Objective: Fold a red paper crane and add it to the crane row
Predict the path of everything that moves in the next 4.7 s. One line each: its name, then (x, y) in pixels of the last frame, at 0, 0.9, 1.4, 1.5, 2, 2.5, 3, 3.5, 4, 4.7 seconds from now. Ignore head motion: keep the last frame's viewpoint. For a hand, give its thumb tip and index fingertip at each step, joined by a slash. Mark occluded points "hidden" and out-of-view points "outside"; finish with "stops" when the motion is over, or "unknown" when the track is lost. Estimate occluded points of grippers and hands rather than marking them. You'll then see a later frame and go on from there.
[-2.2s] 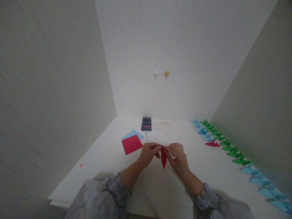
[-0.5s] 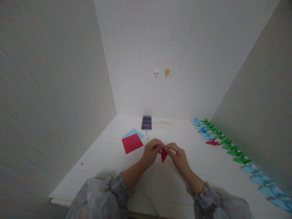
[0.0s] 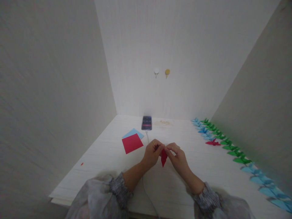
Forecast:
red paper crane: (164, 156) (167, 146) (169, 145) (170, 146) (166, 152) (169, 164) (166, 164) (166, 163) (165, 157) (166, 155)
left hand: (164, 145)/(162, 148) (164, 146)/(162, 153) (164, 148)/(164, 153) (164, 148)/(165, 153) (160, 152)/(160, 154) (164, 158)/(164, 162) (166, 159)/(169, 160) (169, 158)/(167, 158) (167, 154)/(168, 155) (167, 152)/(169, 153)
right hand: (165, 148)/(164, 152) (170, 151)/(164, 150) (173, 154)/(166, 152) (173, 155)/(166, 152) (181, 146)/(175, 141) (170, 155)/(169, 156) (169, 158)/(169, 158) (169, 156)/(167, 155) (170, 154)/(166, 153) (170, 149)/(169, 152)

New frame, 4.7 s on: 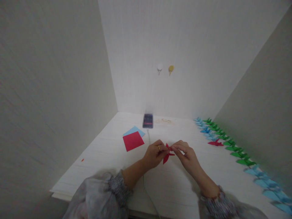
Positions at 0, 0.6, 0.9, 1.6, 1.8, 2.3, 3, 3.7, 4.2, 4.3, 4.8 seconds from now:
red paper crane: (167, 154) (168, 154) (164, 147) (168, 144) (168, 145) (224, 148) (220, 149) (223, 150) stops
left hand: (168, 151)/(171, 152) (168, 151)/(170, 152) (164, 143)/(163, 145) (167, 150)/(162, 140) (167, 150)/(162, 140) (163, 143)/(161, 139) (164, 144)/(162, 141) (161, 142)/(159, 141) (141, 146)/(137, 138) (142, 146)/(138, 139) (141, 142)/(143, 141)
right hand: (172, 148)/(170, 151) (173, 147)/(172, 151) (177, 145)/(174, 144) (171, 147)/(172, 150) (172, 147)/(172, 150) (231, 149)/(229, 150) (227, 150)/(226, 151) (233, 147)/(230, 146) (156, 142)/(155, 143) (157, 143)/(155, 145) (154, 147)/(153, 150)

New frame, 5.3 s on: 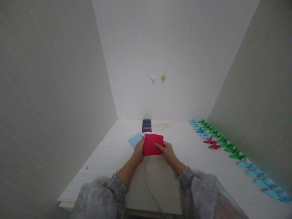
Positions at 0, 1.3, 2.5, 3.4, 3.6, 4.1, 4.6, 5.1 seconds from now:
red square paper sheet: (154, 145) (161, 149) (160, 145) (162, 154) (162, 153) (162, 154) (165, 161) (164, 155)
left hand: (146, 137)/(152, 137) (151, 142)/(154, 139) (155, 145)/(159, 143) (160, 148)/(161, 150) (159, 148)/(160, 149) (159, 148)/(160, 150) (163, 155)/(163, 156) (159, 146)/(160, 149)
right hand: (157, 143)/(154, 142) (168, 148)/(164, 145) (165, 145)/(164, 149) (162, 149)/(162, 150) (163, 149)/(162, 150) (163, 149)/(162, 150) (162, 149)/(161, 151) (166, 144)/(163, 145)

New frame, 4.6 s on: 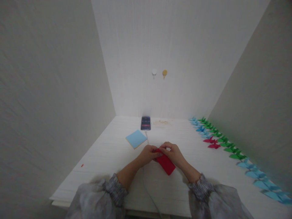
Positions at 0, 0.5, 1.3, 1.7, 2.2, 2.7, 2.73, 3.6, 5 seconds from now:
red square paper sheet: (164, 161) (163, 155) (161, 153) (161, 152) (163, 150) (165, 148) (165, 148) (162, 146) (159, 152)
left hand: (163, 154)/(162, 155) (159, 145)/(159, 148) (159, 145)/(159, 148) (162, 149)/(161, 150) (163, 151)/(162, 151) (163, 154)/(162, 152) (163, 154)/(162, 153) (160, 149)/(161, 150) (155, 146)/(155, 145)
right hand: (161, 148)/(160, 150) (166, 142)/(163, 143) (166, 142)/(163, 142) (167, 141)/(165, 141) (168, 140)/(166, 139) (170, 139)/(168, 138) (170, 139)/(168, 138) (169, 138)/(165, 137) (163, 148)/(161, 146)

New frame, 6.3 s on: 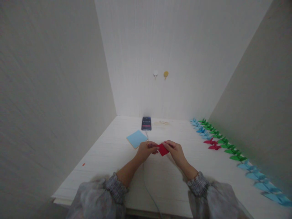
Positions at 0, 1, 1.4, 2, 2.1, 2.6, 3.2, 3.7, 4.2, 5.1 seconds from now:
red square paper sheet: (163, 149) (162, 148) (163, 148) (163, 148) (163, 148) (163, 150) (161, 155) (159, 149) (160, 154) (160, 155)
right hand: (164, 143)/(162, 146) (164, 145)/(164, 147) (164, 145)/(164, 147) (165, 145)/(164, 147) (165, 146)/(165, 147) (167, 144)/(164, 147) (162, 147)/(161, 149) (163, 145)/(160, 146) (162, 147)/(160, 150) (163, 149)/(163, 152)

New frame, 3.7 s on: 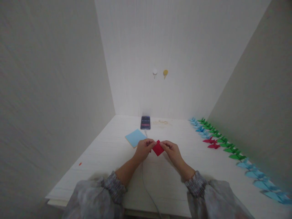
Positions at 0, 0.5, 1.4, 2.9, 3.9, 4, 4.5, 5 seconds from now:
right hand: (162, 143)/(159, 145) (161, 146)/(159, 149) (162, 147)/(162, 150) (164, 143)/(162, 145) (164, 143)/(162, 144) (164, 143)/(162, 144) (164, 144)/(163, 147) (164, 143)/(164, 146)

